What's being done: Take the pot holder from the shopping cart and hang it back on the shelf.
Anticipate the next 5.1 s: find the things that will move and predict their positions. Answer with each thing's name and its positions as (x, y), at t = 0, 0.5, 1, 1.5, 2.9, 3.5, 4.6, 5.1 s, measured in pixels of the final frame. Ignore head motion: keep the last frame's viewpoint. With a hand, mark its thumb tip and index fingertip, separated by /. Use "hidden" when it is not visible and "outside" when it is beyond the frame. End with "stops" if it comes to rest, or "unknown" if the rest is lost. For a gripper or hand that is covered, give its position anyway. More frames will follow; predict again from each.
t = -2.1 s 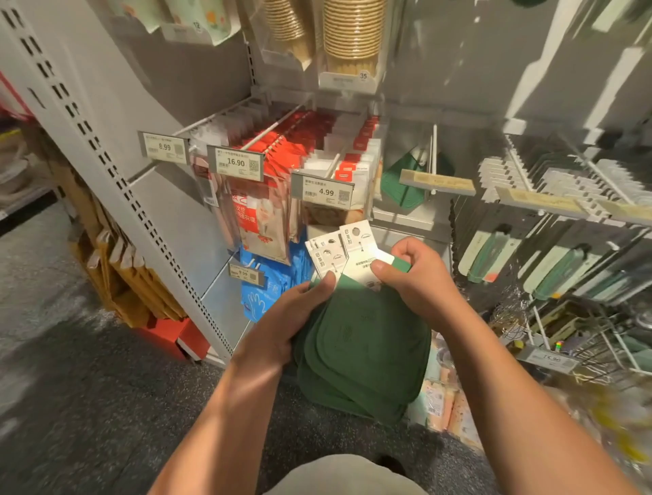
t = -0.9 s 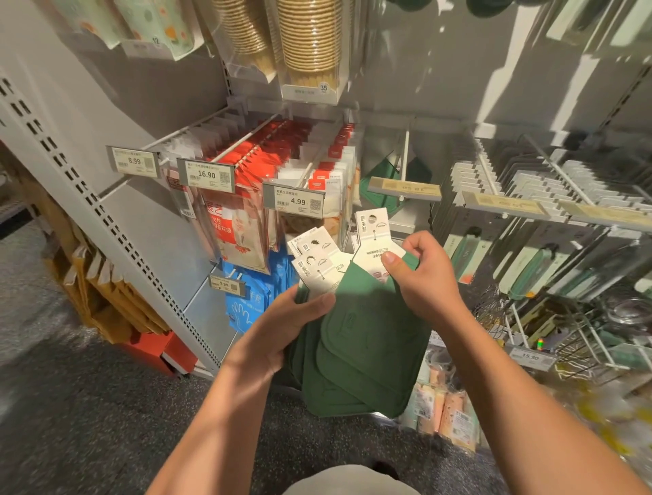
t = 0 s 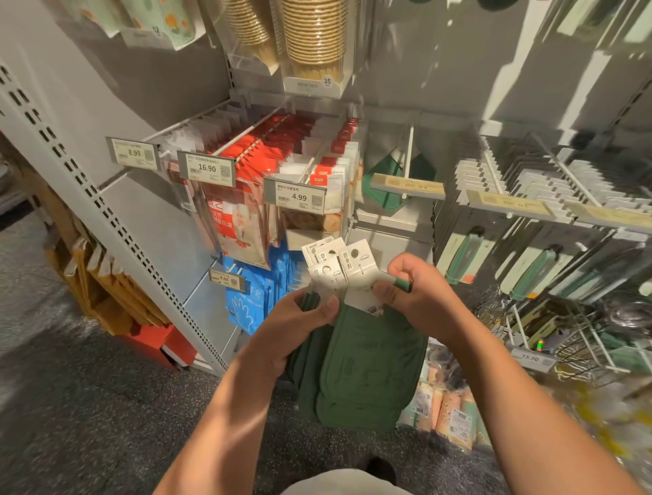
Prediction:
stack of green pot holders: (344, 362) (340, 363) (322, 336) (328, 334) (291, 314) (316, 320) (311, 321) (306, 321)
green pot holder: (372, 349) (365, 339) (382, 329) (415, 299) (399, 259) (382, 217) stops
green pot holder: hidden hidden hidden (347, 337) (305, 315) (324, 320) (385, 315) (392, 286)
left hand: (339, 303)/(342, 304) (339, 293)/(342, 292) (341, 277)/(339, 274) (319, 272)/(318, 261) (286, 257)/(280, 236) (314, 264)/(307, 244) (324, 269)/(313, 257) (320, 269)/(308, 255)
right hand: (374, 283)/(395, 284) (366, 288)/(379, 286) (386, 279)/(396, 277) (413, 247)/(408, 245) (408, 216)/(411, 223) (390, 239)/(397, 234) (400, 255)/(400, 257) (408, 217)/(413, 219)

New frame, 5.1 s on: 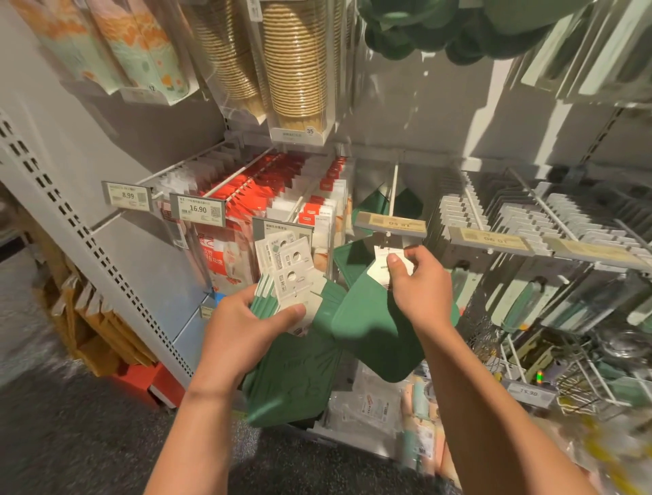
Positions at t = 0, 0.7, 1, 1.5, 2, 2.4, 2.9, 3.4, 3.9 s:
stack of green pot holders: (293, 362) (296, 356) (320, 377) (366, 387) (360, 380) (345, 376) (347, 389) (329, 371) (291, 354)
green pot holder: (379, 325) (372, 281) (391, 269) (391, 269) (391, 269) (391, 269) (391, 269) (391, 269) hidden
green pot holder: hidden (294, 356) (318, 375) (371, 380) (363, 376) (344, 369) (344, 387) (363, 377) (371, 342)
left hand: (307, 309)/(295, 294) (299, 306)/(295, 291) (325, 317)/(326, 301) (360, 305)/(373, 323) (361, 324)/(365, 314) (350, 319)/(355, 313) (354, 328)/(356, 324) (342, 328)/(345, 328) (307, 299)/(304, 299)
right hand: (394, 252)/(400, 254) (384, 254)/(403, 249) (343, 290)/(334, 290) (394, 287)/(403, 326) (389, 281)/(397, 287) (344, 297)/(359, 288) (348, 304)/(365, 305) (376, 292)/(393, 298) (393, 273)/(406, 280)

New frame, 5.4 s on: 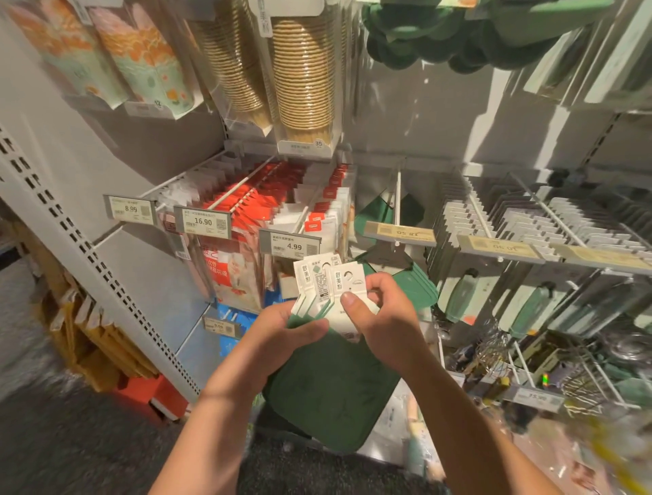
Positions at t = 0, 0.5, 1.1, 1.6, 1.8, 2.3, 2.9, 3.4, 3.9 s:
stack of green pot holders: (328, 380) (334, 377) (322, 375) (299, 355) (300, 351) (280, 348) (306, 356) (331, 355) (315, 345)
green pot holder: (332, 383) (349, 381) (351, 377) (379, 354) (384, 341) (381, 324) (379, 275) (402, 269) hidden
green pot holder: hidden hidden hidden (307, 357) (307, 352) (289, 350) (314, 354) (342, 352) (378, 336)
left hand: (328, 326)/(333, 315) (339, 322)/(344, 317) (336, 322)/(339, 319) (313, 300)/(314, 293) (308, 291)/(307, 282) (290, 295)/(288, 281) (307, 302)/(307, 288) (332, 300)/(336, 292) (328, 291)/(328, 282)
right hand: (344, 295)/(355, 294) (361, 292)/(364, 288) (369, 295)/(367, 285) (396, 285)/(395, 277) (402, 275)/(400, 263) (400, 259)/(403, 263) (399, 250)/(413, 244) (362, 282)/(358, 282) (393, 282)/(389, 279)

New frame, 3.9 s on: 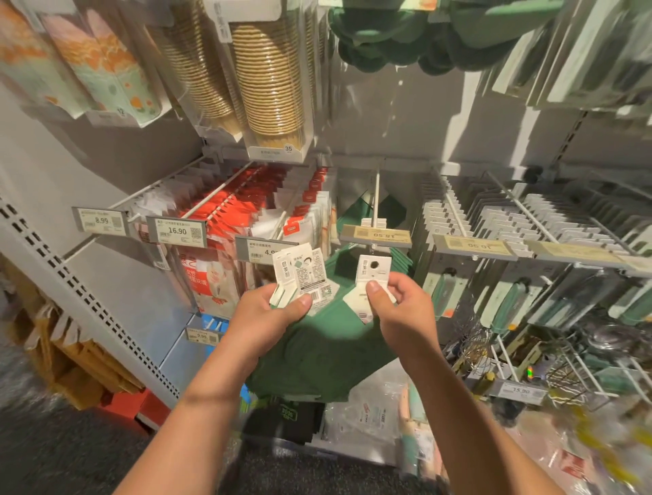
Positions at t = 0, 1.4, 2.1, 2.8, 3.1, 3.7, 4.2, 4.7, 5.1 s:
stack of green pot holders: (295, 352) (291, 336) (316, 365) (286, 363) (278, 362) (244, 357) (292, 377) (306, 376) (310, 380)
green pot holder: (351, 342) (365, 280) (382, 276) (382, 276) (382, 276) hidden hidden hidden hidden
green pot holder: (297, 352) (285, 335) (316, 370) (339, 370) (371, 347) (354, 313) (371, 292) stops
green pot holder: hidden hidden hidden hidden (280, 368) (243, 362) (290, 382) (308, 384) (324, 389)
left hand: (307, 296)/(307, 287) (287, 290)/(287, 279) (326, 320)/(328, 312) (309, 313)/(315, 311) (287, 307)/(294, 306) (253, 304)/(259, 304) (296, 323)/(298, 319) (315, 317)/(316, 314) (322, 327)/(329, 325)
right hand: (372, 284)/(367, 281) (381, 251)/(386, 245) (337, 297)/(347, 299) (361, 298)/(362, 299) (379, 273)/(377, 273) (370, 263)/(379, 285) (341, 298)/(340, 301) (330, 325)/(342, 314) (346, 328)/(365, 329)

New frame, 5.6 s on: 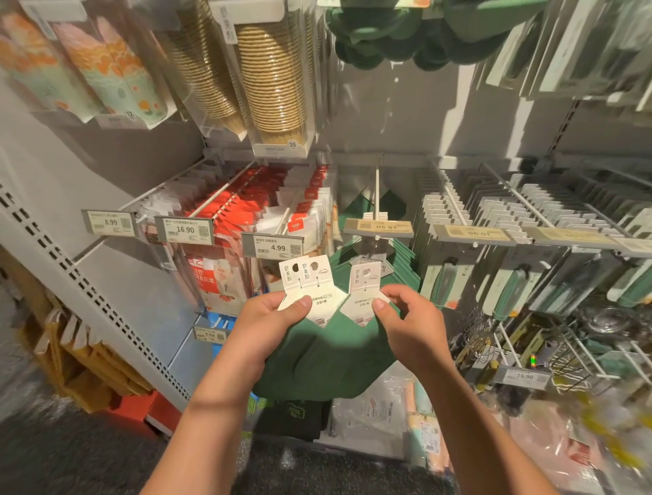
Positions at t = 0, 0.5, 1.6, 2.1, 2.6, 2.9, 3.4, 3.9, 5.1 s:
stack of green pot holders: (301, 352) (278, 348) (299, 344) (304, 347) (295, 338) (287, 340) (282, 347) (311, 347) (368, 328)
green pot holder: (351, 349) (370, 328) (370, 282) (395, 268) (395, 268) (395, 268) hidden hidden hidden
green pot holder: (306, 352) (283, 350) (305, 344) (324, 351) (345, 333) (373, 333) (368, 311) (368, 279) (345, 264)
left hand: (307, 303)/(313, 301) (280, 288)/(285, 286) (294, 298)/(299, 293) (319, 293)/(321, 290) (300, 279)/(308, 287) (291, 279)/(294, 291) (313, 294)/(307, 305) (308, 292)/(305, 306) (335, 288)/(342, 283)
right hand: (379, 299)/(377, 292) (398, 276)/(392, 266) (392, 272)/(412, 260) (341, 300)/(343, 291) (377, 289)/(374, 282) (395, 269)/(394, 264) (381, 260)/(386, 265) (378, 259)/(390, 264) (389, 274)/(392, 295)

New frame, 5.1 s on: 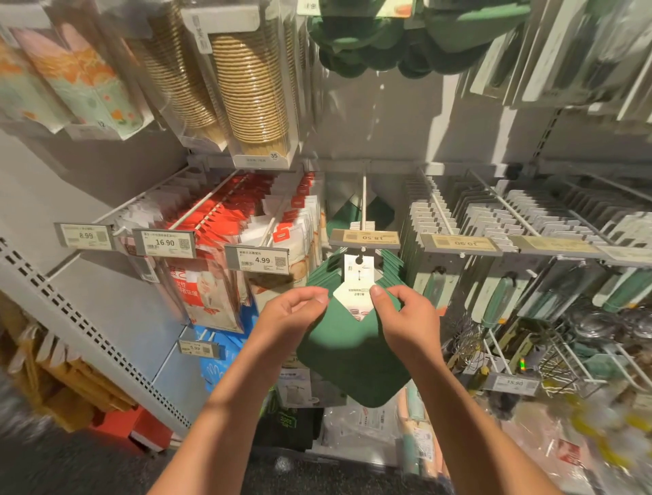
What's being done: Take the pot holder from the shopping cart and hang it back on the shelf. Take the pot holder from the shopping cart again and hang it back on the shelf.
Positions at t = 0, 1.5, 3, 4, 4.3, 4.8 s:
stack of green pot holders: (356, 342) (348, 307) hidden hidden hidden hidden
left hand: (322, 301)/(329, 295) (521, 450)/(514, 473) outside outside outside outside
right hand: (376, 285)/(379, 307) outside outside outside outside outside

